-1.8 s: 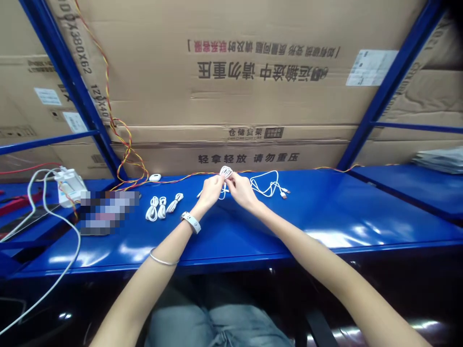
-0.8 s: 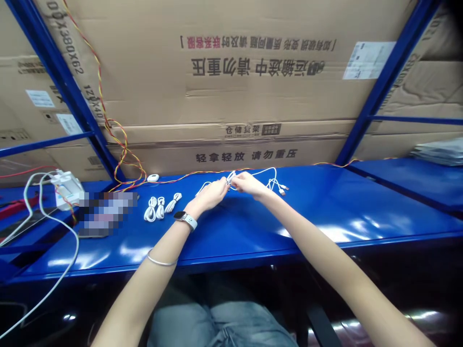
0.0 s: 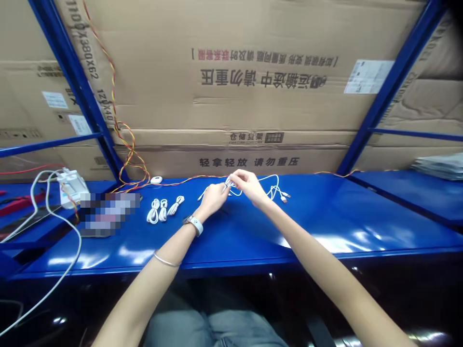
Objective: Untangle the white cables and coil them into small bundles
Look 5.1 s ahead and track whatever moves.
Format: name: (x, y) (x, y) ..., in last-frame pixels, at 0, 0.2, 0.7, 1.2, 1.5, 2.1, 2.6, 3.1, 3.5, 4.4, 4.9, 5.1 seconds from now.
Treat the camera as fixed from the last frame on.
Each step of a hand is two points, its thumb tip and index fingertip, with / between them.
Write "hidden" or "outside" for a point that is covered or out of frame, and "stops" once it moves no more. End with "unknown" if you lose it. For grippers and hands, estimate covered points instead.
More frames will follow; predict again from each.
white cable: (229, 183) (232, 186) (233, 189) (233, 192) (234, 193) (208, 177) (191, 186) (187, 193) (185, 198) stops
white cable: (271, 184) (271, 184) (271, 184) (271, 184) (271, 184) (271, 184) (271, 184) (250, 186) (237, 182) (237, 175) (235, 172) (229, 177)
left hand: (230, 186)/(226, 194) (233, 188)/(229, 198) (235, 193)/(231, 193) (232, 195)/(228, 192) (232, 196)/(228, 197) (210, 181)/(206, 181) (192, 188)/(188, 190) (193, 196)/(184, 192) (212, 188)/(212, 193) (221, 201)/(214, 179) (208, 169)/(221, 176) (212, 173)/(222, 177)
right hand: (230, 178)/(231, 182) (230, 185)/(228, 182) (231, 186)/(232, 187) (232, 189)/(235, 190) (235, 192)/(236, 192) (235, 178)/(236, 181) (232, 192)/(223, 188) (231, 192)/(230, 195) (230, 183)/(228, 186) (248, 166)/(246, 169) (244, 167)/(242, 170) (232, 178)/(230, 182)

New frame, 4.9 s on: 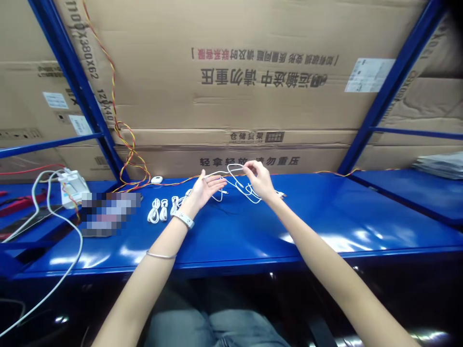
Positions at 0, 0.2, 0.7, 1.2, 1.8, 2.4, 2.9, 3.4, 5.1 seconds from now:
white cable: (236, 172) (229, 176) (220, 184) (218, 182) (231, 187) (231, 186) (218, 181) (218, 180) (197, 168)
left hand: (209, 169)/(222, 176) (213, 172)/(223, 177) (219, 176)/(221, 173) (214, 167)/(212, 176) (243, 197)/(241, 189) (242, 189)/(238, 192) (227, 178)/(222, 187) (226, 178)/(223, 184) (210, 162)/(205, 170)
right hand: (244, 167)/(243, 169) (233, 178)/(231, 181) (226, 189)/(222, 189) (236, 189)/(236, 189) (231, 184)/(236, 183) (233, 180)/(233, 178) (242, 192)/(245, 190) (250, 180)/(254, 180) (224, 188)/(225, 195)

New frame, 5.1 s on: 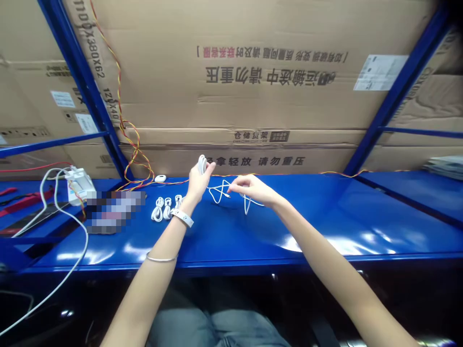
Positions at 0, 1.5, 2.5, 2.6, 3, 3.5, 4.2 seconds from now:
white cable: (203, 167) (230, 185) (209, 170) (207, 169) (200, 164) (234, 177) (244, 186)
left hand: (214, 161)/(209, 169) (241, 192)/(232, 199) unknown
right hand: (229, 187)/(229, 194) (233, 177)/(238, 183) (234, 207)/(233, 206) (236, 208)/(235, 208) (237, 198)/(238, 201) (235, 183)/(236, 188) (243, 177)/(236, 171)

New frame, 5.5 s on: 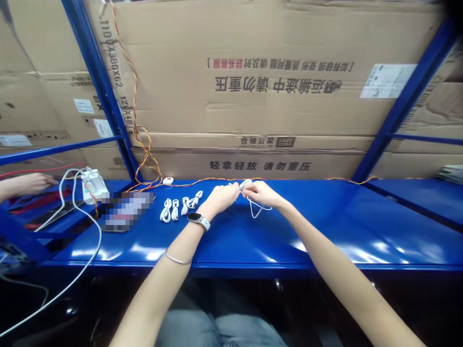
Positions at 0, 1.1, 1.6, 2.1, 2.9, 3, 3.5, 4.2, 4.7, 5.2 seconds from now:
white cable: (243, 187) (245, 192) (252, 195) (260, 199) (245, 181) (246, 182) (249, 184) stops
left hand: (239, 192)/(235, 192) (243, 197)/(239, 199) (245, 196)/(241, 196) (247, 199)/(253, 198) (244, 182)/(245, 187) (244, 183)/(245, 189) (246, 185)/(248, 191) (247, 185)/(249, 191) (248, 185)/(249, 190) (248, 185)/(253, 190)
right hand: (246, 193)/(246, 200) (241, 187)/(246, 190) (245, 191)/(249, 192) (252, 197)/(249, 195) (244, 186)/(245, 184) stops

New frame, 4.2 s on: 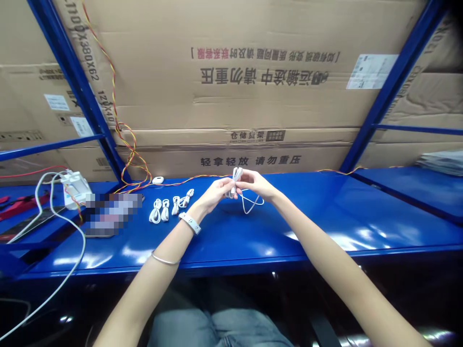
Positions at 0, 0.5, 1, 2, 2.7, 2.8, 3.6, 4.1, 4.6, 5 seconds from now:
white cable: (236, 180) (235, 180) (237, 180) (191, 193) (188, 196) stops
white cable: (245, 199) (245, 199) (245, 199) (245, 199) (236, 192) (235, 192) (229, 185) (230, 181) (222, 190) (214, 188)
left hand: (237, 181)/(240, 186) (238, 181)/(240, 186) (238, 180)/(244, 185) (197, 193)/(195, 192) (207, 192)/(206, 192) (204, 192)/(204, 191) (208, 167)/(210, 170) (213, 166)/(214, 170) (220, 174)/(220, 174) (192, 164)/(197, 169)
right hand: (236, 184)/(235, 183) (234, 183)/(233, 182) (236, 186)/(236, 182) (242, 193)/(246, 189) (250, 193)/(245, 193) (252, 193)/(248, 194) (236, 198)/(243, 193) (237, 193)/(240, 197) (228, 195)/(226, 197) (234, 200)/(238, 201)

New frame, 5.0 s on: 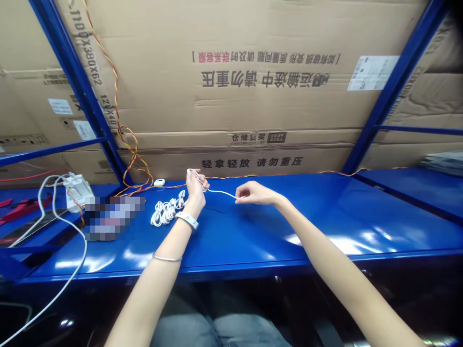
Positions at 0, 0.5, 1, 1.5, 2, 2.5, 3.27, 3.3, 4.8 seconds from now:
white cable: (216, 191) (228, 178) (230, 183) (209, 173) (209, 172) (243, 181) hidden hidden (244, 180)
left hand: (193, 167)/(198, 172) (226, 172)/(231, 175) (223, 169)/(227, 177) (181, 156)/(193, 164) (184, 157)/(192, 165) (241, 190)/(230, 187) (238, 177)/(238, 179) (236, 175)/(238, 180) (234, 181)/(234, 183)
right hand: (235, 203)/(239, 203) (236, 178)/(235, 181) (230, 185)/(232, 188) (231, 194)/(236, 194) (226, 191)/(234, 194) (232, 187)/(233, 192) (231, 180)/(232, 192) (230, 180)/(232, 192) (232, 178)/(232, 181)

